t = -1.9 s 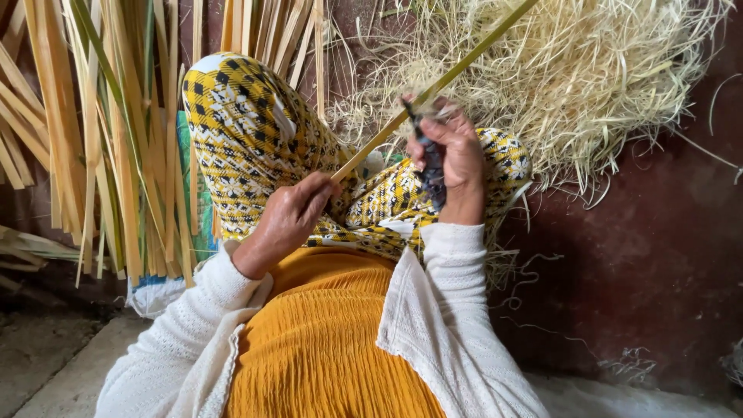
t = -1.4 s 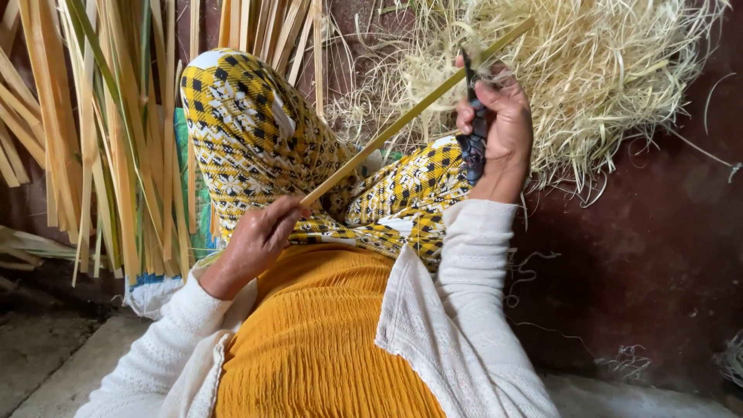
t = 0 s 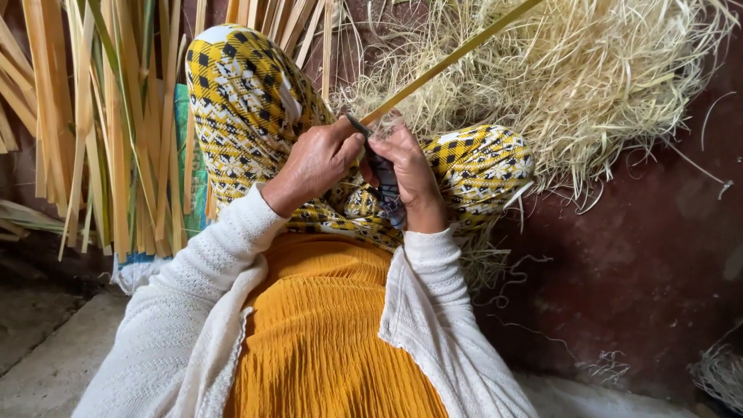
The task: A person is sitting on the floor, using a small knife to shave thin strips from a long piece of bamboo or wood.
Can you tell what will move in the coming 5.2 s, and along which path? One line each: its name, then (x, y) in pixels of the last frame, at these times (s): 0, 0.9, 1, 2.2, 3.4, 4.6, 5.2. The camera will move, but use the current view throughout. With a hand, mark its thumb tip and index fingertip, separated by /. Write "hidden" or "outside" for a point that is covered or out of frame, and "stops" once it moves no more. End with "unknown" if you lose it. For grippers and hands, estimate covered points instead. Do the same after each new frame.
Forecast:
long thin bamboo strip: (389, 106) (412, 105) (422, 105) (359, 151) (383, 99) (395, 110) (396, 125)
small knife with dark wrapped handle: (382, 172) (411, 165) (425, 157) (479, 133) (390, 169) (430, 152) (472, 133)
left hand: (360, 132)/(363, 128) (354, 146)/(332, 174) (347, 153)/(326, 181) (297, 194)/(270, 219) (370, 126)/(377, 118) (377, 133)/(373, 140) (340, 177)/(344, 182)
right hand: (372, 142)/(371, 114) (403, 125)/(405, 117) (420, 120)/(421, 109) (484, 99)/(488, 70) (383, 138)/(393, 97) (424, 109)/(424, 109) (481, 97)/(486, 91)

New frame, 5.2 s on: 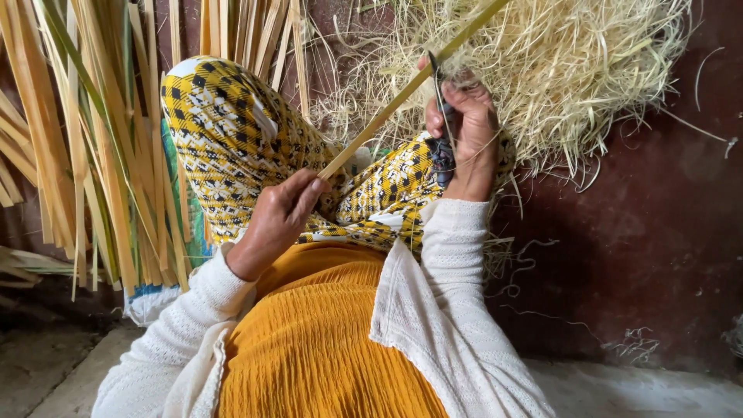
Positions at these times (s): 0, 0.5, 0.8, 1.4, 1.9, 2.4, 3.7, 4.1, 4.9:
long thin bamboo strip: (369, 129) (350, 146) (332, 129) (366, 106) (351, 130) (347, 142) (214, 94) (243, 130) (310, 158)
small knife with dark wrapped handle: (445, 124) (476, 89) (512, 81) (372, 170) (402, 146) (441, 111) (409, 158) (393, 152) (413, 144)
left hand: (322, 187)/(328, 191) (294, 212)/(303, 216) (279, 203)/(288, 205) (333, 146)/(336, 144) (318, 172)/(324, 175) (308, 195)/(312, 194) (254, 74)/(246, 75) (285, 116)/(293, 113) (333, 199)/(352, 192)
right hand: (448, 89)/(450, 82) (486, 47)/(484, 31) (520, 40)/(522, 41) (352, 138)/(348, 129) (382, 106)/(384, 95) (434, 66)/(433, 44) (405, 122)/(389, 96) (392, 92)/(388, 105) (412, 103)/(420, 129)

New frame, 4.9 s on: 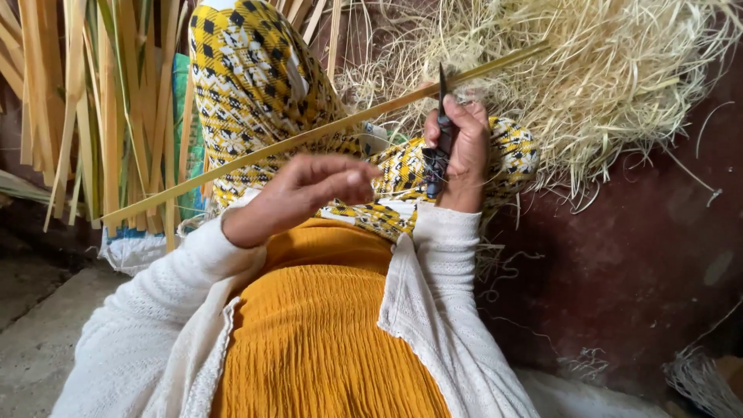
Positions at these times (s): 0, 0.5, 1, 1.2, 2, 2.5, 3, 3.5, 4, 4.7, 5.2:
long thin bamboo strip: (331, 128) (381, 114) (382, 106) (382, 109) (382, 111) (368, 126) (358, 118) (375, 104) (379, 102) (381, 103) (367, 115)
small knife with dark wrapped handle: (441, 136) (425, 144) (385, 160) (389, 162) (392, 162) (428, 139) (535, 112) (383, 158) (391, 156) (391, 157) (398, 154)
left hand: (360, 178)/(377, 173) (374, 124)/(373, 135) (367, 131)/(376, 127) (380, 133)/(378, 142) (378, 129)/(361, 146) (364, 136)/(353, 157) (343, 132)/(344, 145) (374, 130)/(380, 120) (375, 126)/(370, 129) (372, 128)/(367, 134) (379, 123)/(363, 143)
right hand: (450, 93)/(453, 122) (426, 100)/(419, 119) (374, 123)/(359, 126) (375, 123)/(366, 139) (385, 123)/(391, 132) (425, 109)/(432, 85) (564, 68)/(590, 30) (378, 130)/(393, 88) (384, 123)/(386, 113) (380, 122)/(388, 119) (389, 120)/(397, 118)

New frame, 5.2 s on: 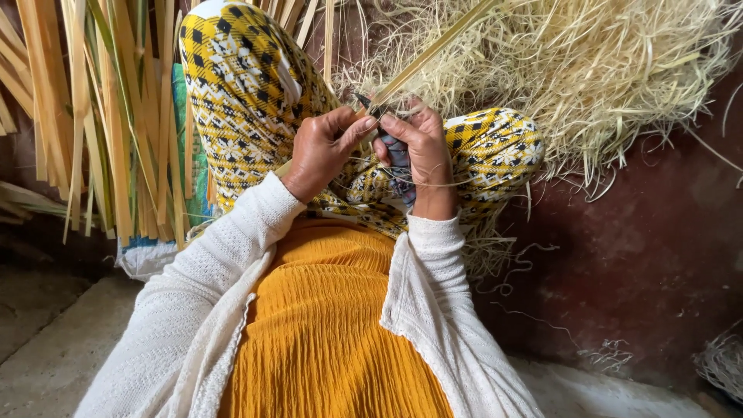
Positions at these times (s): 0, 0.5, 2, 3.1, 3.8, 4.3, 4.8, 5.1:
long thin bamboo strip: (362, 111) (363, 119) (375, 99) (356, 125) (367, 92) (381, 88) stops
small knife with dark wrapped handle: (396, 150) (430, 126) (387, 154) (424, 131) (406, 147) (390, 149) stops
left hand: (375, 120)/(360, 140) (363, 130)/(345, 157) (362, 118)/(370, 117) (349, 129)/(348, 153) (357, 101)/(365, 95) (369, 112)/(379, 93) (371, 112)/(381, 97) (375, 112)/(381, 103)
right hand: (386, 116)/(394, 113) (429, 82)/(431, 88) (371, 111)/(376, 105) (416, 90)/(418, 81) (398, 111)/(393, 94) (386, 113)/(396, 113) (387, 114)/(390, 121) (387, 111)/(386, 123)

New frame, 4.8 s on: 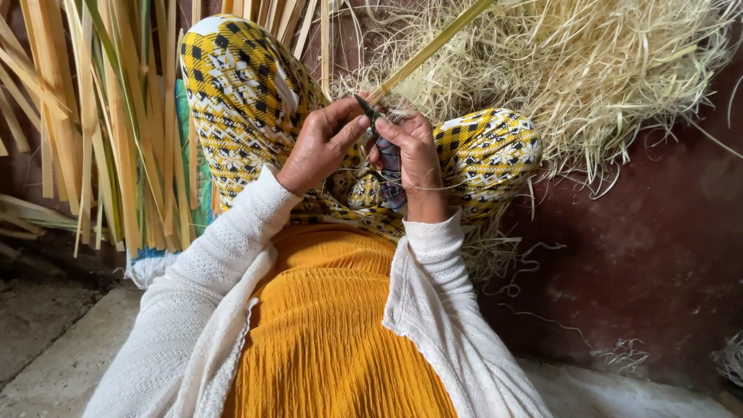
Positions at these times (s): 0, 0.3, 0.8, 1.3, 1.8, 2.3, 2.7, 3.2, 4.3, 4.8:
long thin bamboo strip: (375, 95) (376, 98) (364, 120) (354, 142) (345, 157) (344, 121) (364, 106) (363, 107) (360, 127) (336, 158)
small knife with dark wrapped handle: (388, 153) (389, 152) (407, 145) (438, 135) (472, 127) (460, 150) (381, 163) (379, 156) (396, 153) (456, 132)
left hand: (366, 119)/(376, 104) (370, 119)/(376, 110) (362, 136)/(367, 130) (346, 165)/(356, 152) (334, 178)/(341, 173) (343, 136)/(341, 138) (353, 120)/(358, 114) (358, 122)/(359, 134) (348, 140)/(360, 140) (322, 172)/(332, 174)
right hand: (382, 120)/(386, 128) (382, 117)/(382, 129) (405, 109)/(401, 100) (442, 106)/(447, 72) (485, 91)/(489, 61) (466, 115)/(503, 67) (363, 133)/(368, 114) (372, 127)/(372, 128) (392, 112)/(382, 109) (469, 96)/(467, 78)

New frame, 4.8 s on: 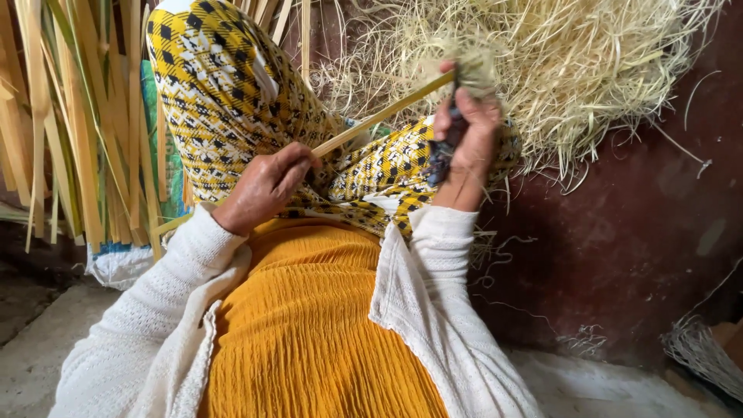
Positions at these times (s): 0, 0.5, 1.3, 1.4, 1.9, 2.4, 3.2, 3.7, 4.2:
long thin bamboo strip: (322, 150) (322, 121) (319, 142) (317, 147) (307, 150) (303, 134) (337, 134) (324, 160) (332, 122)
small knife with dark wrapped handle: (449, 128) (392, 154) (397, 150) (398, 150) (418, 139) (484, 125) (409, 133) (463, 123) (414, 133)
left hand: (307, 164)/(318, 166) (338, 124)/(341, 123) (325, 147)/(327, 150) (323, 151)/(326, 153) (303, 156)/(308, 155) (293, 147)/(300, 141) (324, 149)/(337, 141) (312, 178)/(321, 171) (331, 132)/(330, 115)
right hand: (464, 91)/(463, 72) (388, 110)/(377, 105) (392, 117)/(386, 107) (394, 113)/(387, 102) (417, 102)/(411, 87) (506, 78)/(512, 53) (401, 91)/(406, 84) (472, 70)/(472, 44) (407, 86)/(396, 102)

